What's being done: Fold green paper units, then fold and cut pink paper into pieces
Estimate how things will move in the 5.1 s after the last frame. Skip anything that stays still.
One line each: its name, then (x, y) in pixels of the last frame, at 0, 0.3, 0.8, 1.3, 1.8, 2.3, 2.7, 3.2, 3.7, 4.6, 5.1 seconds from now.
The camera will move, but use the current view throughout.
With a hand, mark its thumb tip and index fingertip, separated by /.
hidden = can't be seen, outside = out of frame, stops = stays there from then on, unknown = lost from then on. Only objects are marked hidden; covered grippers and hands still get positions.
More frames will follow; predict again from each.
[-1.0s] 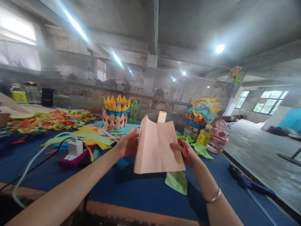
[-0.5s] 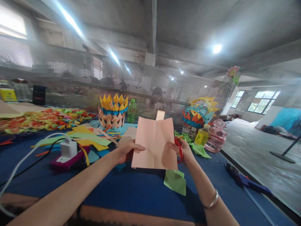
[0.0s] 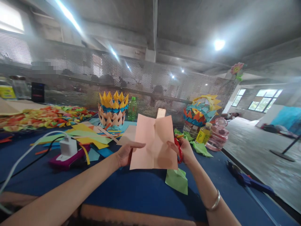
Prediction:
pink paper sheet: (154, 143) (152, 144) (152, 145) (150, 141) (136, 129) (133, 123) (134, 125) (136, 127) stops
red and yellow handled scissors: (178, 149) (177, 150) (174, 150) (172, 145) (166, 149) (156, 157) stops
left hand: (146, 146)/(152, 145) (144, 144)/(151, 143) (149, 149)/(148, 146) (144, 147)/(145, 143) (132, 134)/(131, 131) (129, 129)/(128, 125) (132, 129)/(130, 126) (134, 132)/(133, 128) stops
right hand: (167, 144)/(169, 139) (165, 144)/(168, 140) (164, 144)/(167, 139) (162, 141)/(168, 139) (161, 143)/(161, 144) (150, 155)/(152, 160) (148, 156)/(152, 160) (148, 155)/(151, 159) stops

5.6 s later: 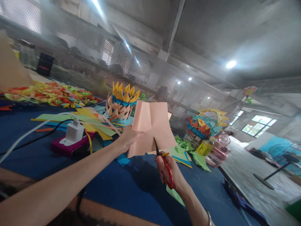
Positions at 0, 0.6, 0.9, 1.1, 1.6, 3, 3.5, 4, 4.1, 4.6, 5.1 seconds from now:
pink paper sheet: (151, 129) (152, 129) (153, 130) (154, 131) (154, 131) (158, 138) (158, 139) (158, 142) (159, 142) (157, 143) (157, 146)
left hand: (148, 134)/(146, 130) (148, 134)/(147, 132) (147, 136)/(147, 133) (148, 137)/(148, 132) (150, 138)/(149, 133) (153, 144)/(154, 141) (153, 144)/(154, 140) (157, 147)/(157, 143) (157, 148)/(157, 143) (157, 149)/(158, 144) (159, 151)/(159, 146)

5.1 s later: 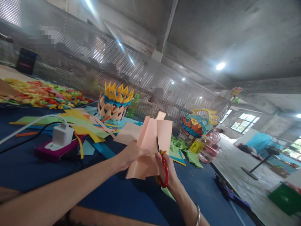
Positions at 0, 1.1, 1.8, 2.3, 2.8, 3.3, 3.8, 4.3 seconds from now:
red and yellow handled scissors: (162, 160) (162, 159) (163, 158) (163, 157) (164, 158) (164, 157) (167, 156) (167, 155)
right hand: (156, 152)/(158, 163) (156, 151)/(157, 160) (159, 150)/(159, 162) (159, 149)/(158, 160) (160, 148)/(159, 158) (157, 150)/(159, 158) (163, 148)/(161, 157) (163, 147)/(162, 157)

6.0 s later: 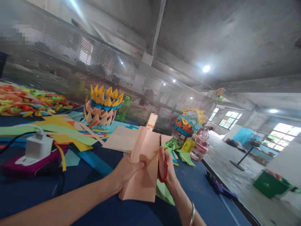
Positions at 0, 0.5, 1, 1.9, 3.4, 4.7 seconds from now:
pink paper sheet: (146, 163) (145, 164) (144, 165) (144, 149) (152, 174) (144, 157)
red and yellow handled scissors: (163, 158) (164, 157) (164, 158) (164, 164) hidden (159, 164)
left hand: (147, 164)/(149, 159) (152, 163)/(151, 160) (152, 162)/(151, 159) (136, 135)/(141, 139) (146, 175)/(148, 164) (133, 143)/(139, 137)
right hand: (159, 147)/(158, 159) (159, 146)/(156, 158) (158, 147)/(155, 157) (152, 153)/(151, 157) unknown

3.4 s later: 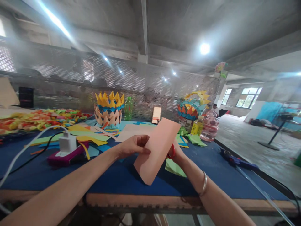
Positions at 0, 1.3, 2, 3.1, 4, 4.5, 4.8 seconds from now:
pink paper sheet: (157, 151) (148, 140) (141, 132) (138, 136) (143, 139) (144, 142) (146, 150)
red and yellow handled scissors: hidden (163, 144) (158, 146) (157, 148) (163, 132) stops
left hand: (151, 151)/(152, 144) (136, 129)/(139, 123) (139, 127)/(137, 128) (126, 117)/(124, 111) (135, 119)/(131, 125) stops

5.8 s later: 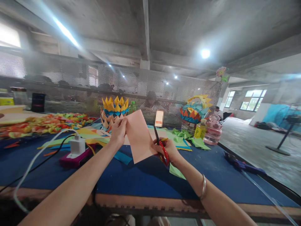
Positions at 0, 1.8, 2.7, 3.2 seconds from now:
pink paper sheet: (140, 136) hidden hidden (141, 121)
right hand: (151, 147)/(154, 144) (160, 140)/(150, 153) (161, 138)/(151, 150) (161, 138)/(152, 148)

